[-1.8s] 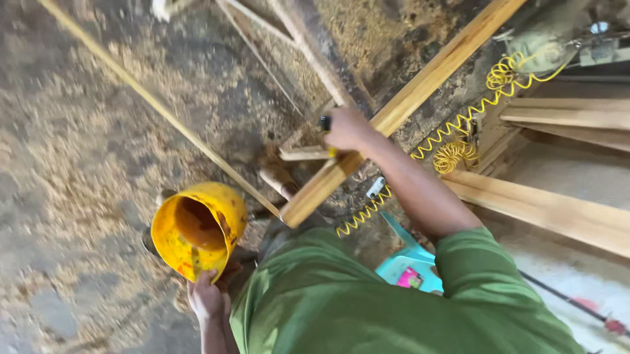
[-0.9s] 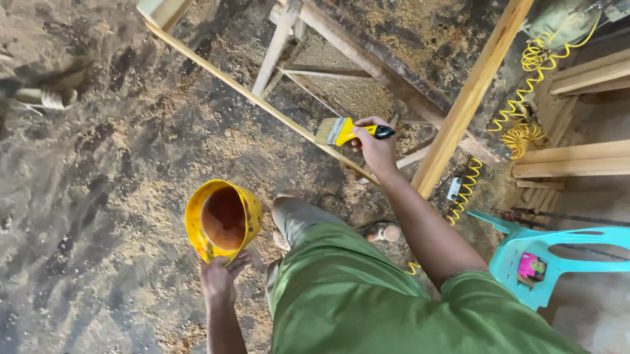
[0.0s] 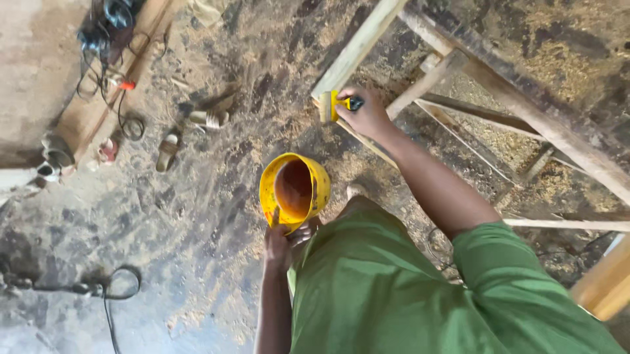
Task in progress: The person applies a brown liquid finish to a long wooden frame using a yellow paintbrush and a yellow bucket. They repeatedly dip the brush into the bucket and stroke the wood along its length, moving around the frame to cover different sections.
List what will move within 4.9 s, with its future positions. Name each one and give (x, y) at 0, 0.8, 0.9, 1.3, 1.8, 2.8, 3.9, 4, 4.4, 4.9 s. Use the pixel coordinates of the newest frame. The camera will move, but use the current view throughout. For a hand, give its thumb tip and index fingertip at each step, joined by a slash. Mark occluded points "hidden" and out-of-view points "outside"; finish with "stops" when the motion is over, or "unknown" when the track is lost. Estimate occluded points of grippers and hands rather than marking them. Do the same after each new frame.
yellow plastic bucket: (294, 190) (245, 76) (246, 66) outside outside outside outside outside outside outside
yellow paintbrush: (338, 104) (291, 46) (276, 40) outside outside (353, 17) (273, 74) (291, 70) outside outside
left hand: (287, 225)/(300, 220) (214, 98)/(226, 79) (216, 88)/(228, 71) (231, 2)/outside outside outside outside outside outside outside
right hand: (338, 107)/(340, 100) (286, 50)/(292, 42) (275, 40)/(280, 34) outside outside (349, 19)/(347, 22) (284, 76)/(281, 72) (298, 70)/(293, 67) outside outside

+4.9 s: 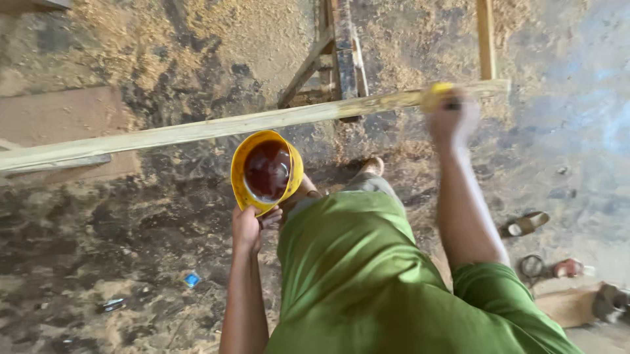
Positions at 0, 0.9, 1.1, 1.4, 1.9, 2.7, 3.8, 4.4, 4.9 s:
yellow plastic bucket: (266, 171) (232, 138) (243, 133) (252, 134) (247, 166) (179, 194) (186, 190) (260, 179) (325, 175)
yellow paintbrush: (441, 97) (243, 122) (307, 110) (363, 106) (474, 101) (354, 109) (319, 152) (276, 183) (376, 186)
left hand: (257, 206)/(264, 196) (226, 172)/(234, 162) (235, 172)/(245, 162) (244, 172)/(251, 162) (245, 199)/(254, 190) (175, 231)/(184, 219) (167, 224)/(172, 203) (230, 198)/(230, 169) (290, 186)/(295, 158)
right hand: (442, 97)/(440, 101) (243, 124)/(246, 115) (314, 107)/(312, 104) (377, 102)/(376, 99) (468, 92)/(473, 92) (356, 107)/(357, 104) (330, 157)/(331, 151) (275, 185)/(281, 180) (384, 194)/(382, 184)

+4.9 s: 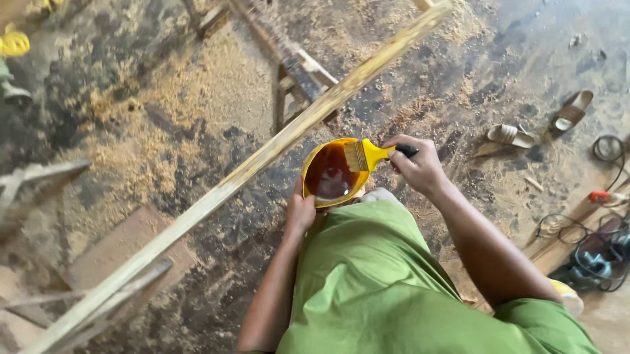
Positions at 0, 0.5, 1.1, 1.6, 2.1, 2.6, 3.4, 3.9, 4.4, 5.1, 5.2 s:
yellow plastic bucket: (334, 172) (387, 150) (398, 135) (398, 129) (398, 126) (400, 130) (404, 132) (398, 134) (365, 152) (318, 186) (317, 186)
yellow paintbrush: (377, 153) (427, 132) (463, 122) (461, 116) (461, 116) (462, 121) (460, 125) (456, 128) (449, 82) (444, 50) (470, 30)
left hand: (310, 198)/(301, 173) (356, 167)/(345, 143) (369, 152)/(366, 131) (374, 147)/(379, 140) (376, 146)/(382, 144) (377, 148)/(383, 152) (382, 151)/(385, 146) (377, 157)/(382, 155) (348, 177)/(350, 167) (313, 214)/(318, 206) (312, 214)/(318, 207)
right hand: (388, 156)/(381, 149) (448, 136)/(442, 127) (495, 139)/(487, 128) (487, 134)/(485, 126) (483, 135)/(482, 126) (482, 139)/(482, 130) (480, 141)/(480, 134) (471, 147)/(471, 138) (456, 102)/(458, 98) (449, 68)/(443, 68) (465, 54)/(459, 53)

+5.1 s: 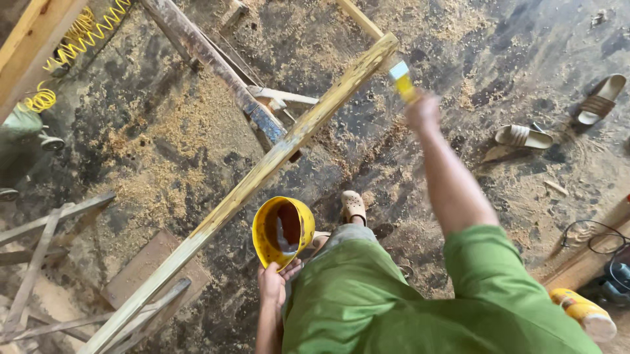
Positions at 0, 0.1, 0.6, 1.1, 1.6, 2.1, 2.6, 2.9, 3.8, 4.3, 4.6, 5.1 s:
yellow plastic bucket: (282, 231) (282, 232) (278, 231) (266, 250) (250, 269) (245, 293) (245, 298) (231, 322) outside outside (202, 351) outside
yellow paintbrush: (403, 82) (428, 58) (400, 100) (314, 165) (355, 115) (301, 179) (289, 180) (230, 248) (264, 221) (209, 273) (283, 206) (175, 287)
left hand: (277, 261)/(284, 251) (276, 261)/(284, 253) (272, 264)/(282, 255) (265, 281)/(272, 269) (249, 302)/(254, 289) (246, 320)/(254, 310) (252, 329)/(258, 317) (240, 349)/(246, 337) outside outside outside outside
right hand: (410, 99)/(404, 100) (426, 83)/(419, 82) (397, 126)/(396, 120) (327, 177)/(328, 170) (357, 138)/(355, 137) (320, 193)/(320, 183) (286, 204)/(290, 199) (246, 258)/(249, 251) (264, 238)/(268, 235) (232, 277)/(235, 271) (272, 228)/(277, 226) (196, 291)/(203, 287)

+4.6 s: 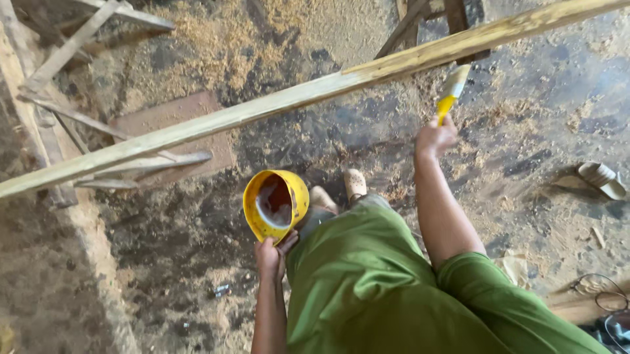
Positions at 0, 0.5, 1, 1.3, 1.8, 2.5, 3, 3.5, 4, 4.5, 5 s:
yellow plastic bucket: (275, 205) (252, 206) (230, 198) (221, 196) (221, 180) (239, 152) (195, 130) (163, 130) (127, 144) (123, 160) (105, 190)
yellow paintbrush: (449, 96) (293, 121) (276, 114) (282, 112) (283, 86) (285, 29) (230, 71) (150, 111) (226, 110) (217, 113) (299, 88)
left hand: (273, 239)/(280, 228) (245, 234)/(251, 223) (217, 226)/(224, 215) (206, 227)/(211, 212) (202, 211)/(216, 206) (229, 184)/(240, 177) (192, 171)/(188, 155) (155, 168)/(152, 146) (116, 173)/(119, 157) (111, 192)/(121, 179) (98, 225)/(111, 215)
right hand: (418, 116)/(418, 118) (315, 136)/(322, 136) (290, 137)/(300, 137) (296, 120)/(308, 122) unknown

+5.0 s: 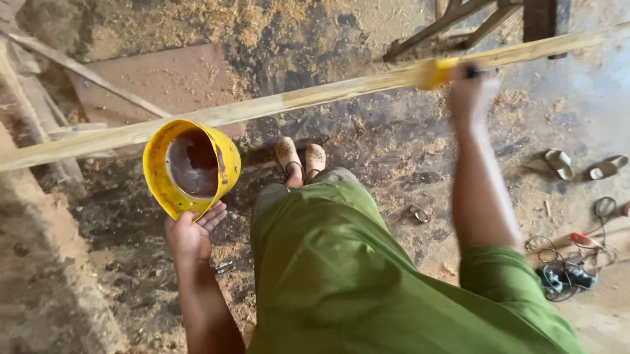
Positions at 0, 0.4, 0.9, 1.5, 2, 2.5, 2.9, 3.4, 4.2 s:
yellow plastic bucket: (191, 168) (188, 190) (160, 203) (130, 199) (148, 171) (153, 175) (166, 188) (158, 193) (112, 222)
yellow paintbrush: (443, 72) (331, 94) (398, 91) (291, 110) (404, 142) (360, 124) (395, 130) (273, 157) (200, 154)
left hand: (192, 211)/(198, 197) (192, 232)/(203, 216) (161, 242)/(171, 229) (121, 237)/(133, 223) (130, 210)/(147, 202) (137, 215)/(161, 213) (151, 230)/(175, 226) (143, 233)/(167, 229) (99, 261)/(119, 255)
right hand: (458, 64)/(453, 74) (331, 103)/(333, 103) (384, 78)/(382, 90) (301, 107)/(302, 107) (436, 150)/(431, 151) (360, 143)/(369, 140) (392, 153)/(390, 148) (297, 168)/(296, 159) (221, 184)/(217, 172)

